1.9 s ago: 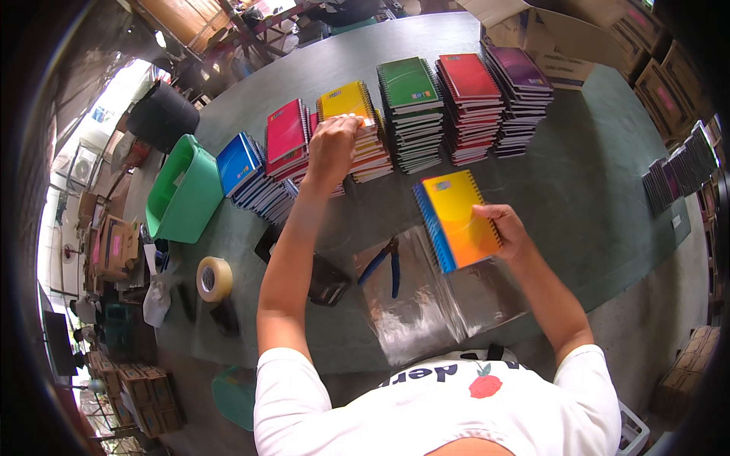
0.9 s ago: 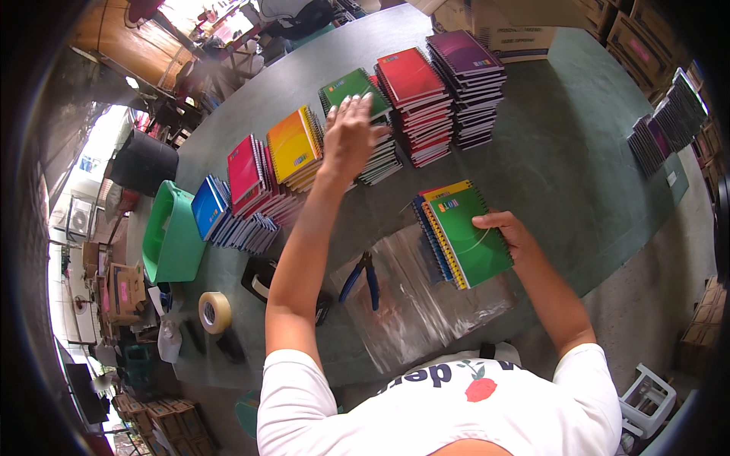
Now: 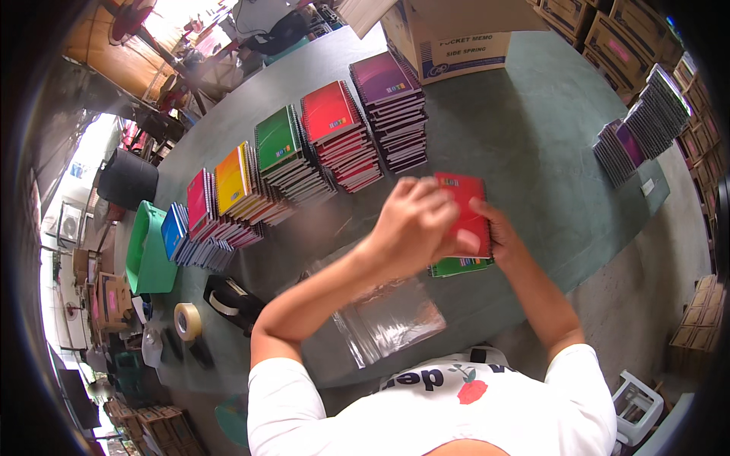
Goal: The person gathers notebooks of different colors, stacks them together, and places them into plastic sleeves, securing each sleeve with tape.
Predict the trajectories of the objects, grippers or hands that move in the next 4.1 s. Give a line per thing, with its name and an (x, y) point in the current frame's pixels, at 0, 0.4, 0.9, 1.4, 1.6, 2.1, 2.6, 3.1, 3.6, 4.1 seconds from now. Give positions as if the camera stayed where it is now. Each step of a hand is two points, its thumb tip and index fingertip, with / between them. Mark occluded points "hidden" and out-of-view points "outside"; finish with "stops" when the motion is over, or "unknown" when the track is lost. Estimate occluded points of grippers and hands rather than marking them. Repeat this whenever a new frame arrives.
stack of multicolored spiral notebooks: (462, 226) (482, 213) (471, 221) (383, 317) (336, 325) (355, 319) (383, 313) (370, 298) stops
left hand: (440, 193)/(441, 179) (453, 183)/(449, 169) (444, 169)/(440, 155) (378, 339)/(351, 308) (357, 346)/(329, 321) (370, 344)/(328, 301) (387, 332)/(358, 301) (378, 321)/(368, 294) (364, 314)/(358, 309) (357, 319)/(358, 317)
right hand: (471, 206)/(449, 203) (493, 185)/(469, 185) (497, 174)/(461, 196) (376, 264)/(367, 263) (386, 322)/(374, 281) (358, 349)/(356, 288) (385, 327)/(382, 293) (368, 309)/(385, 284) (362, 307)/(391, 290) (400, 274)/(408, 260)

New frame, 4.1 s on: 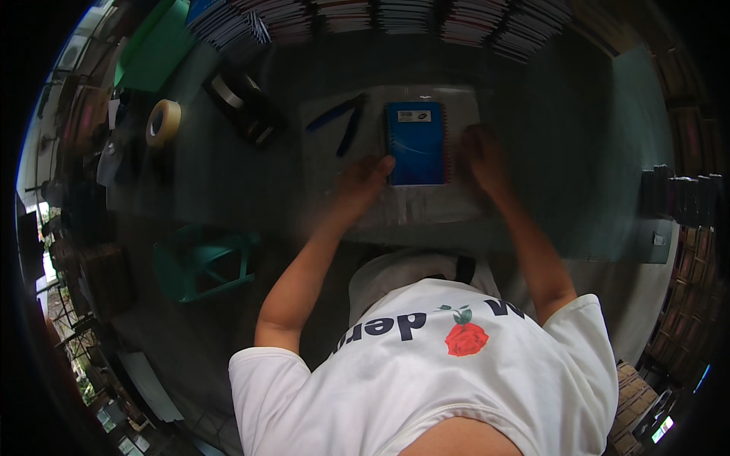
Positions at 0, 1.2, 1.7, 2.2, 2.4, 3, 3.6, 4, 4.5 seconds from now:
clear plastic sleeve: (399, 157) (410, 154) (401, 155) (396, 156) (393, 158) (396, 159) (401, 156) (419, 157) (423, 151)
blue-handled pliers: (343, 119) (348, 100) (292, 67) stops
left hand: (392, 161)/(384, 163) (345, 110)/(331, 104) (383, 78)/(380, 65) (424, 102)/(440, 92) (369, 108)/(380, 103) (357, 119)/(363, 112) (364, 144)/(364, 142) (415, 175)/(405, 170) (429, 198)/(428, 181)
right hand: (459, 140)/(467, 133) (474, 165)/(473, 171) (424, 184)/(425, 177) (420, 181)/(415, 144) (421, 181)/(415, 142) (424, 179)/(416, 138) (419, 182)/(408, 131) (413, 180)/(403, 116) (424, 177)/(417, 151)

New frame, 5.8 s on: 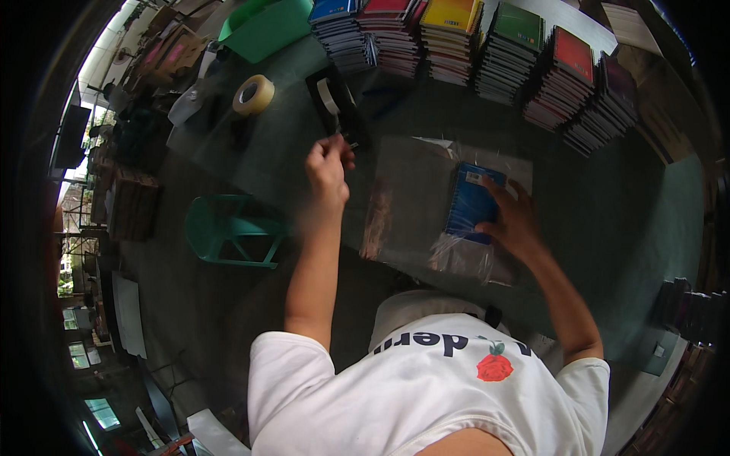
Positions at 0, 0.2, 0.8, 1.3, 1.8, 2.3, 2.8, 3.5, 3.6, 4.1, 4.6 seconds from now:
stack of multicolored spiral notebooks: (474, 203) (471, 203) (468, 202) (488, 209) (495, 209) (489, 211) (492, 210) (489, 209) stops
clear plastic sleeve: (474, 213) (473, 216) (470, 211) (487, 212) (494, 211) (488, 213) (492, 210) (488, 210) stops
left hand: (339, 135)/(341, 138) (336, 165)/(336, 162) (456, 205)/(444, 184) (470, 234)/(479, 173) (454, 231)/(457, 196) (453, 231)/(468, 210) (479, 222)/(485, 205) (472, 221)/(485, 201) (470, 225)/(481, 208) (325, 113)/(321, 123) (402, 156)/(394, 163)
right hand: (482, 229)/(487, 180) (477, 230)/(490, 173) (490, 212)/(504, 190) (492, 242)/(515, 194) (519, 250)/(533, 236) (496, 243)/(500, 226) (489, 242)/(496, 220) (505, 231)/(494, 214) (506, 243)/(495, 222) stops

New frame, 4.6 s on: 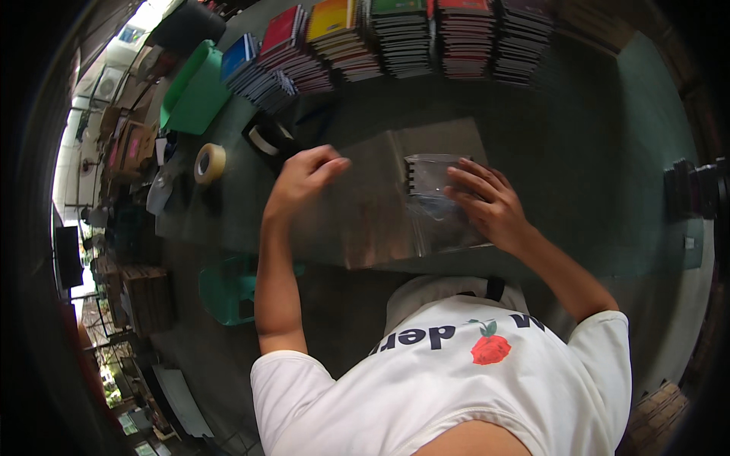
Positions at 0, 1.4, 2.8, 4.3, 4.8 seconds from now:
stack of multicolored spiral notebooks: (437, 179) (441, 160) (444, 177) stops
clear plastic sleeve: (437, 185) (440, 163) (443, 185) (441, 180) (441, 173)
left hand: (341, 165)/(338, 174) (431, 195)/(427, 151) (413, 248)/(425, 239) (419, 194)/(424, 179) (446, 192)/(430, 140)
right hand: (466, 203)/(451, 191) (466, 191)/(464, 138) (468, 207)/(459, 188) (459, 208)/(452, 194) (450, 197)/(455, 183)

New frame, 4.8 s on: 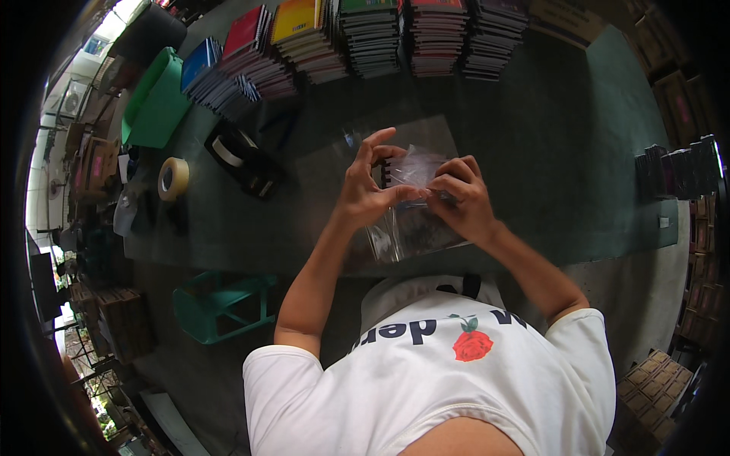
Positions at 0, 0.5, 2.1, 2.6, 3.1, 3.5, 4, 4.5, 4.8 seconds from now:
stack of multicolored spiral notebooks: (414, 176) (428, 182) (413, 182) (411, 182) (409, 179) (410, 181) (418, 176) (417, 178) (468, 197)
clear plastic sleeve: (414, 176) (428, 182) (413, 182) (411, 182) (409, 179) (410, 181) (418, 176) (417, 178) (468, 197)
left hand: (421, 195)/(400, 142) (415, 186)/(420, 169) (323, 177)/(319, 171) (254, 190)/(261, 198) (415, 198)/(412, 206) (237, 174)/(241, 185) (261, 202)/(253, 204) (395, 179)/(370, 163) (451, 217)/(471, 170)
right hand: (425, 198)/(429, 184) (432, 180)/(431, 166) (441, 194)/(404, 179) (439, 193)/(406, 174) (429, 201)/(403, 165) (413, 179)/(404, 145) (425, 143)/(413, 154) (425, 156)/(416, 158) (491, 159)/(481, 160)

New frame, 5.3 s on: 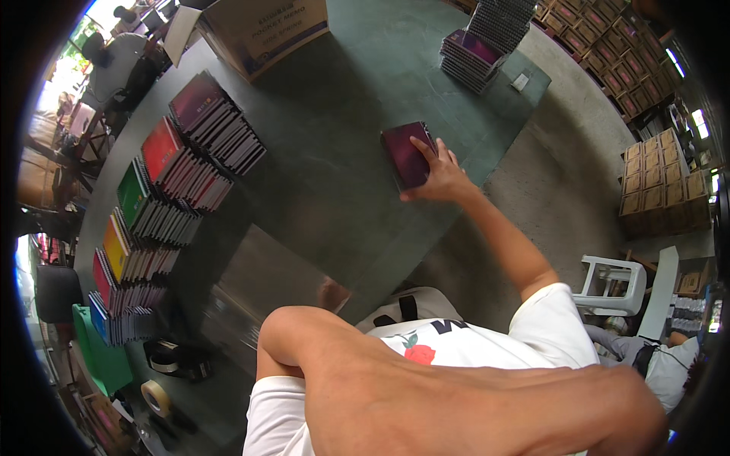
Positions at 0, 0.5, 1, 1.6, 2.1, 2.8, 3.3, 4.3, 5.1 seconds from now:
stack of multicolored spiral notebooks: (409, 155) (449, 57) (459, 44) hidden hidden hidden hidden hidden hidden
clear plastic sleeve: (409, 155) (449, 57) (459, 44) hidden hidden hidden hidden hidden hidden
stack of multicolored spiral notebooks: hidden hidden hidden (99, 317) (173, 305) (195, 271) (217, 257) (281, 225) (303, 179)
left hand: outside (602, 415)/(662, 376) (526, 358)/(576, 329) (109, 331)/(106, 324) (111, 277)/(107, 279) (161, 279)/(154, 274) (182, 266)/(166, 256) (191, 202)/(193, 188) (229, 108)/(211, 98)
right hand: (404, 198)/(419, 138) (450, 82)/(448, 39) (485, 47)/(472, 30) (335, 89)/(324, 74) (155, 288)/(164, 293) (185, 245)/(183, 252) (205, 228)/(203, 242) (286, 192)/(278, 206) (305, 152)/(298, 164)

